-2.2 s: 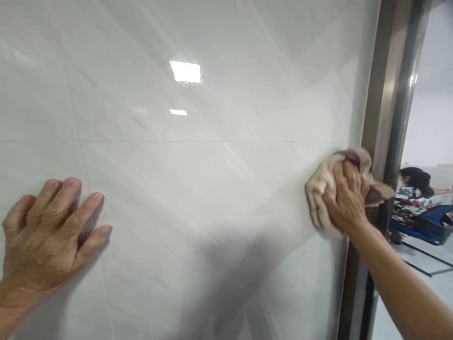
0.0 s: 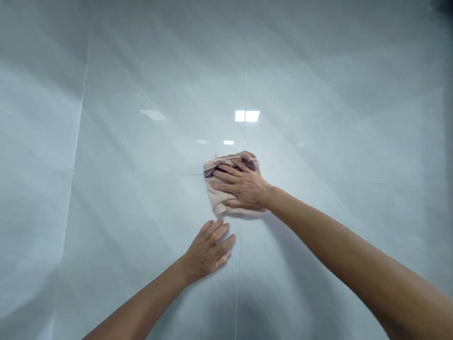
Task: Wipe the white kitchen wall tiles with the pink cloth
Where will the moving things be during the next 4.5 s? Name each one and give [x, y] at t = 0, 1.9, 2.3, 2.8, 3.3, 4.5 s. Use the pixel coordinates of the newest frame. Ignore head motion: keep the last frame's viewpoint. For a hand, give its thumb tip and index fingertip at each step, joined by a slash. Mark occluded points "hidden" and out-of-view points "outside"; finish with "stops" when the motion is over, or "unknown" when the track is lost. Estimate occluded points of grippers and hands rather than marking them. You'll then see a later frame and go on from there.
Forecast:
pale pink cloth with purple stripe: [234, 185] [279, 121] [191, 187] [288, 176] [249, 252] hidden
left hand: [227, 246]/[234, 237] [169, 228]/[165, 211] [168, 228]/[166, 211] [170, 226]/[167, 210] stops
right hand: [223, 205]/[211, 186] [258, 111]/[263, 105] [170, 198]/[170, 175] [271, 175]/[278, 151] [227, 259]/[233, 237] unknown

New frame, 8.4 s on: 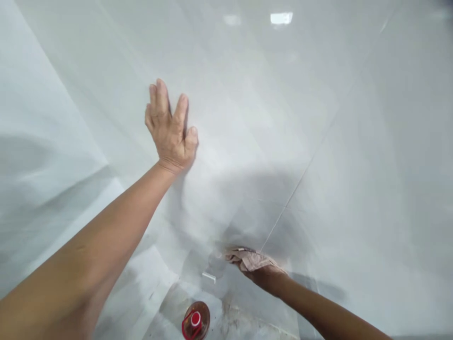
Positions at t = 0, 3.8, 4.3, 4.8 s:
pale pink cloth with purple stripe: hidden [258, 209] [158, 155] [333, 139]
left hand: [197, 132]/[185, 96] [276, 222]/[275, 199] [163, 140]/[139, 132] [349, 177]/[383, 138]

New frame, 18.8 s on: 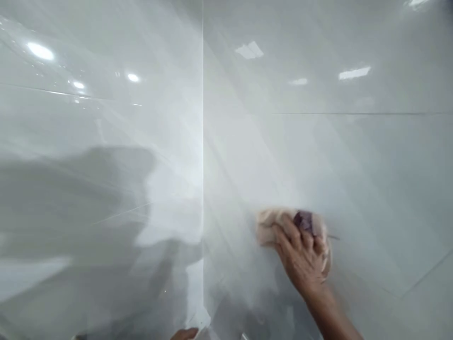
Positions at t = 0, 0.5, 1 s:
pale pink cloth with purple stripe: [295, 238] [282, 225] [264, 63]
right hand: [271, 242]/[276, 227] [265, 226]/[262, 217] [233, 72]/[243, 64]

